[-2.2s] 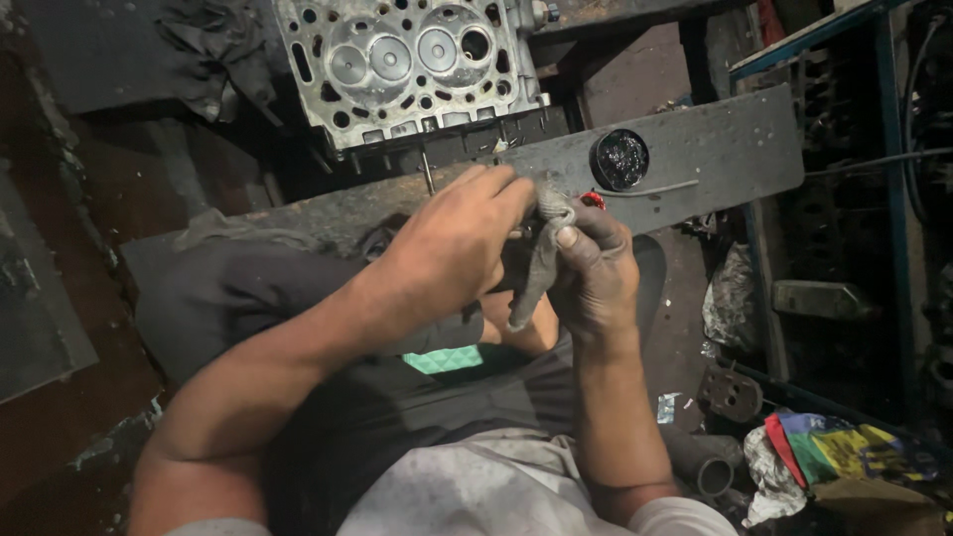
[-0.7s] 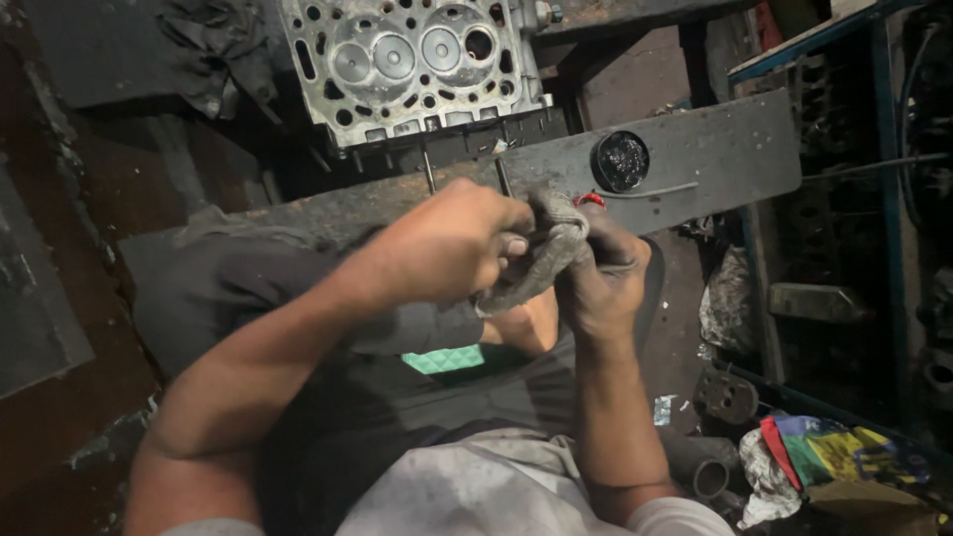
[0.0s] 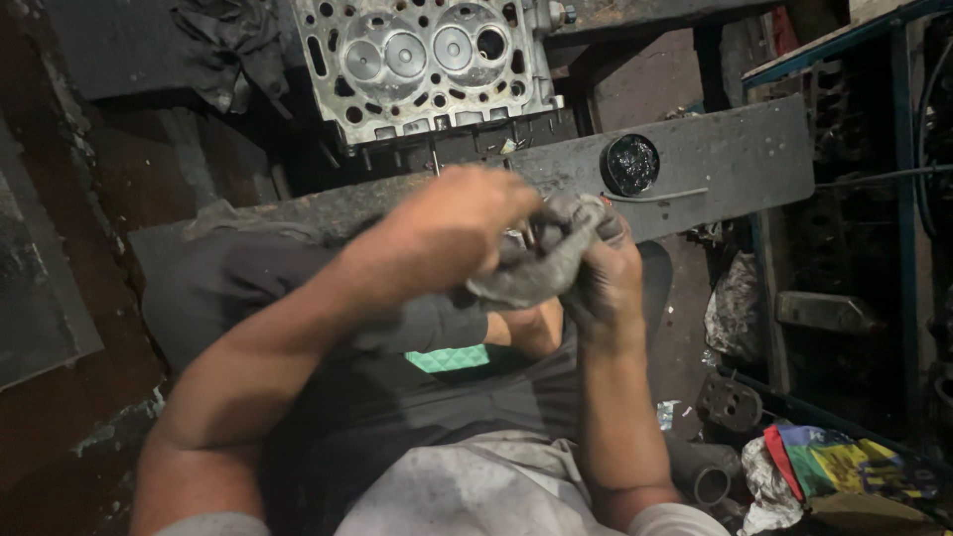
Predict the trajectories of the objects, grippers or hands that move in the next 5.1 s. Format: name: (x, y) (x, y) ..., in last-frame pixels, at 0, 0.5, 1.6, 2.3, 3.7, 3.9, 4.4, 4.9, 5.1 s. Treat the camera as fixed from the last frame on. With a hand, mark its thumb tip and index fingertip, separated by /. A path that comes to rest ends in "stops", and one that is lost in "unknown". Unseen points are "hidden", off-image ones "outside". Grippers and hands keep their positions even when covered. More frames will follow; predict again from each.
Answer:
grey cleaning rag: (548, 262) (450, 198) stops
steel engine valve: (526, 232) (462, 97) (484, 113) (550, 158) (568, 227) (563, 218) (569, 225) stops
left hand: (501, 240)/(539, 197) (473, 90)/(476, 82) (505, 115)/(476, 111) (552, 177)/(562, 149) (570, 241)/(581, 230) (576, 236)/(584, 222) (575, 237)/(588, 227) (582, 247)/(586, 227) (579, 250)/(582, 229)
right hand: (570, 224)/(565, 209) (515, 278)/(498, 215) (541, 244)/(549, 208) (648, 261)/(625, 201) (618, 265)/(599, 194) (612, 300)/(592, 224) (651, 304)/(621, 240) (598, 318)/(618, 265) (629, 317)/(647, 243)

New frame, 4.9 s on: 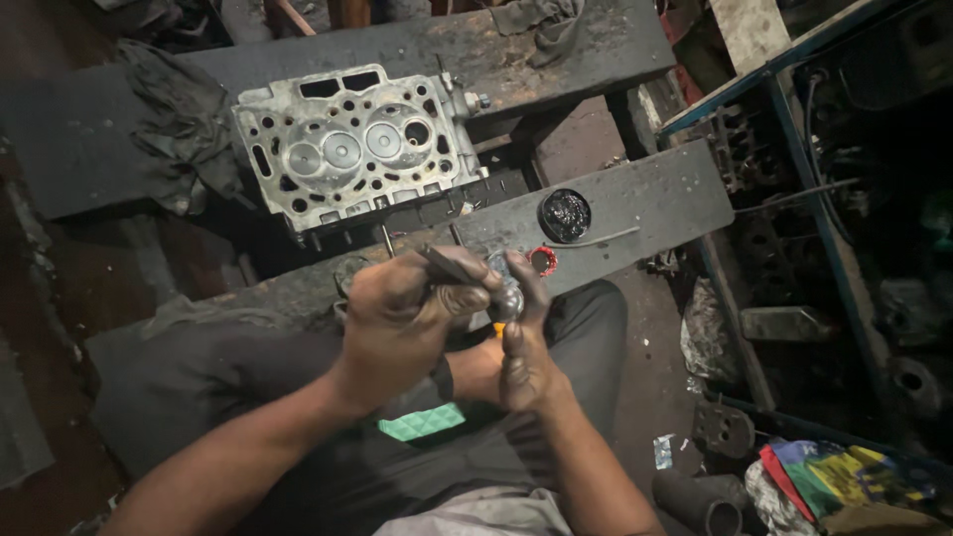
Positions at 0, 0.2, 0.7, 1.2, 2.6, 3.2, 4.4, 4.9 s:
steel engine valve: (471, 277) (472, 277) (472, 282) (476, 282) (467, 271) (456, 263) (325, 133) (385, 172)
left hand: (485, 297)/(486, 279) (485, 299)/(484, 281) (485, 297)/(485, 284) (487, 300)/(490, 285) (488, 283)/(469, 273) (484, 276)/(467, 270) (359, 132)/(328, 139) (415, 174)/(384, 177)
right hand: (526, 355)/(528, 307) (553, 350)/(550, 283) (575, 336)/(527, 296) (557, 348)/(534, 273) (569, 338)/(526, 281) (532, 338)/(524, 285) (488, 252)/(489, 214) (549, 276)/(539, 254)

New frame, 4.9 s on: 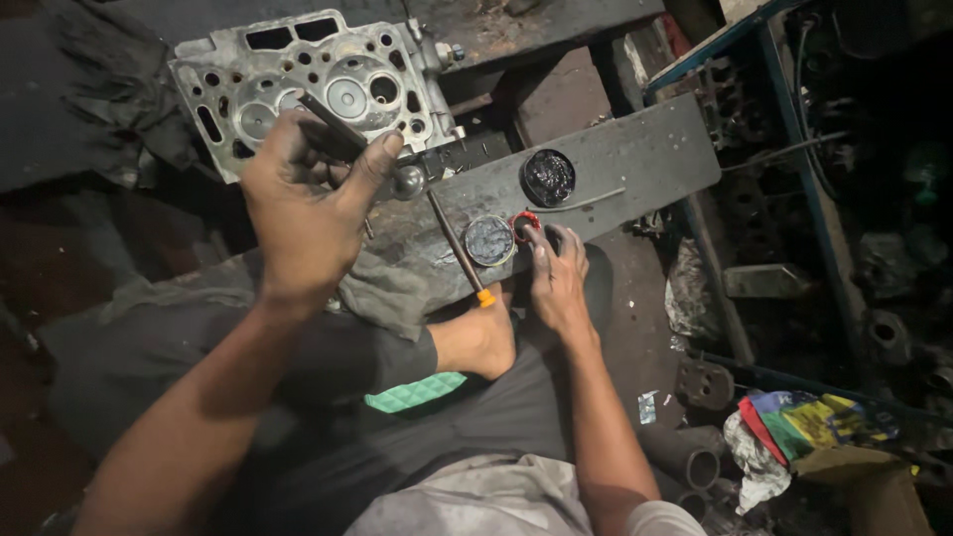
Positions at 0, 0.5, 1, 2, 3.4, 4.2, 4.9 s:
steel engine valve: (357, 141) (373, 142) (378, 146) (459, 219) (450, 225) (346, 134) (498, 225)
left hand: (390, 144)/(357, 148) (403, 148)/(366, 159) (409, 150)/(373, 161) (468, 242)/(475, 216) (456, 240)/(467, 219) (373, 143)/(362, 139) (474, 266)/(490, 255)
right hand: (539, 250)/(530, 228) (536, 242)/(527, 221) (533, 243)/(526, 224) (560, 277)/(527, 254) (542, 273)/(508, 247) (397, 317)/(394, 293) (524, 263)/(511, 217)

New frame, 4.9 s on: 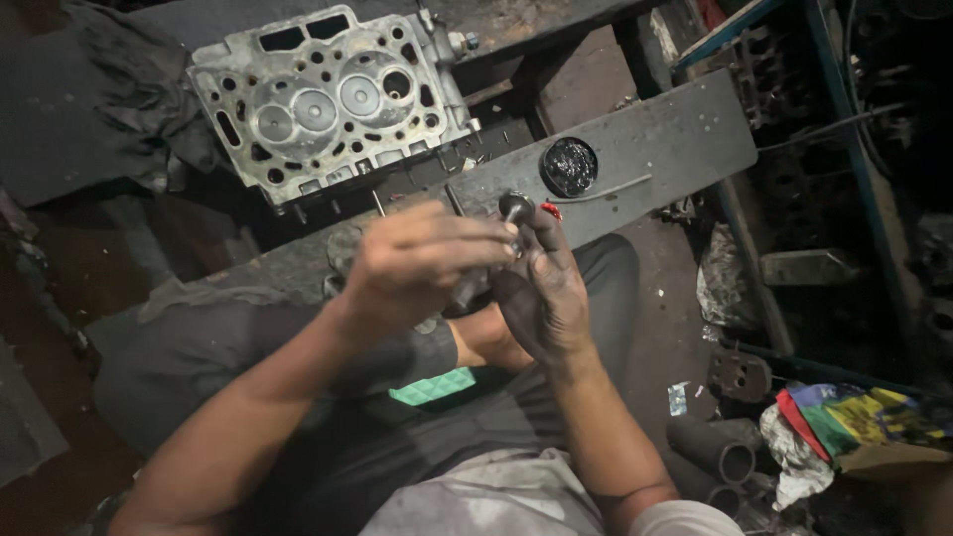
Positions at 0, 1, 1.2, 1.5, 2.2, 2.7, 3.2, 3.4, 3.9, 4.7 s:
grey cleaning rag: (345, 253) (361, 243) (374, 246) (361, 244) (372, 253) (373, 247) (372, 245) (362, 253) (358, 247) (352, 243)
steel engine valve: (511, 220) (599, 198) (595, 200) (595, 206) (574, 204) (582, 198) (598, 186) (590, 152) (415, 51) (390, 59)
left hand: (487, 263)/(502, 253) (450, 303)/(456, 271) (451, 303)/(456, 267) (442, 304)/(454, 257) (452, 300)/(457, 262) (451, 289)/(455, 261) (451, 281)/(454, 264) (449, 274)/(449, 267) (443, 274)/(449, 264) (442, 286)/(439, 285)
right hand: (538, 259)/(525, 211) (616, 209)/(654, 201) (612, 211)/(647, 203) (604, 223)/(635, 212) (574, 213)/(594, 207) (586, 204)/(608, 199) (605, 196)/(630, 191) (594, 166)/(629, 161) (434, 76)/(453, 46) (407, 98)/(405, 61)

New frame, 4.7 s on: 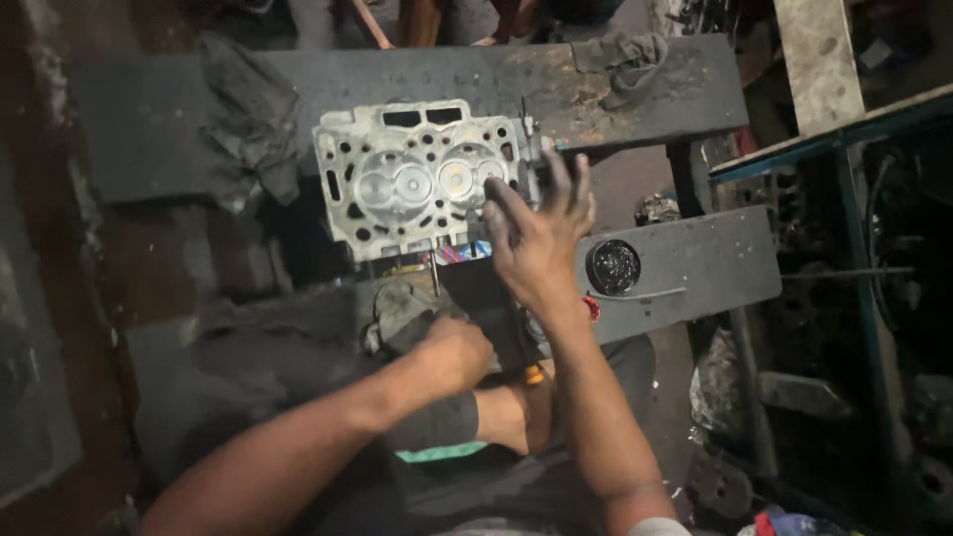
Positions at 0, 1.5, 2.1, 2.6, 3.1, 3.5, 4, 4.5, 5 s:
grey cleaning rag: (402, 316) (325, 164) (266, 254) (283, 292) (286, 286) (407, 377) (433, 323) (442, 324) (473, 365)
lapping stick with orange suction cup: (527, 345) (497, 327) (518, 324) (524, 330) (540, 338) (620, 355) (394, 182) (374, 152) (357, 192)
left hand: (476, 366)/(472, 363) (354, 197)/(343, 188) (372, 233)/(351, 197) (384, 247)/(374, 210) (377, 239)/(359, 189) (450, 342)/(448, 320) (498, 347)/(500, 340) (500, 357)/(513, 351) (468, 352)/(484, 321)
right hand: (495, 208)/(501, 178) (512, 373)/(528, 372) (524, 379)/(536, 368) (527, 383)/(538, 370) (530, 388)/(540, 371) (542, 340)/(554, 324) (361, 201)/(370, 184) (359, 189)/(356, 170) (346, 213)/(352, 180)

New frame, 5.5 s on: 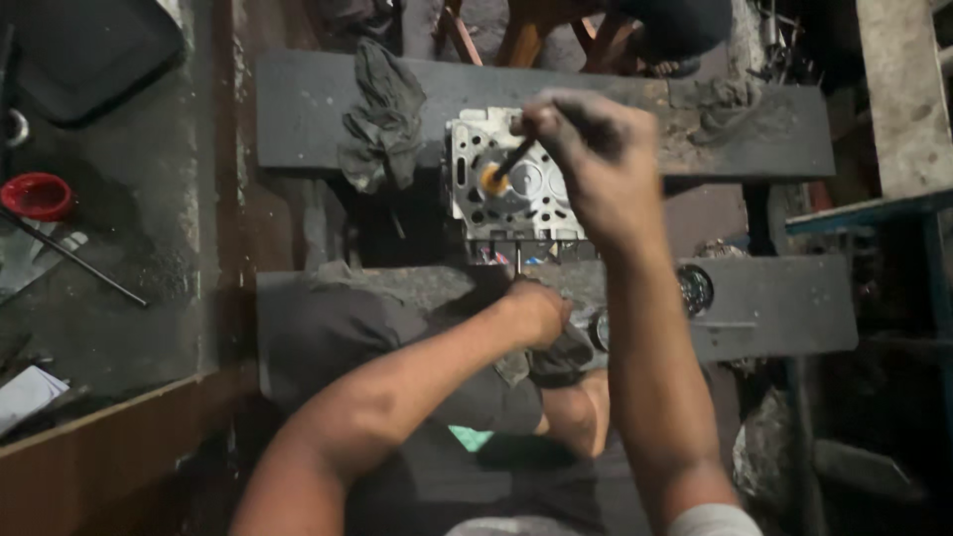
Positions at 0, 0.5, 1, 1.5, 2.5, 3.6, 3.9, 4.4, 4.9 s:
grey cleaning rag: (548, 357) (554, 349) (551, 361) (550, 362) (534, 351) (579, 377) (585, 385) (533, 342) (533, 342)
steel engine valve: hidden hidden hidden hidden hidden (621, 361) (620, 361) (658, 322) (621, 253)
lapping stick with orange suction cup: (517, 155) (495, 149) (503, 156) (503, 145) (509, 145) (726, 357) (722, 354) (766, 359) (618, 328)
left hand: (542, 327)/(553, 319) (558, 320)/(557, 317) (545, 328)/(556, 322) (555, 320)/(558, 316) (549, 322)/(555, 319) (625, 365)/(610, 354) (618, 379)/(605, 365) (595, 340)/(611, 296) (643, 268)/(646, 262)
right hand: (555, 127)/(543, 115) (506, 141)/(508, 125) (521, 135)/(518, 124) (533, 133)/(518, 127) (497, 168)/(520, 142) (677, 343)/(649, 354) (679, 342)/(648, 353) (755, 339)/(714, 336) (590, 347)/(592, 350)

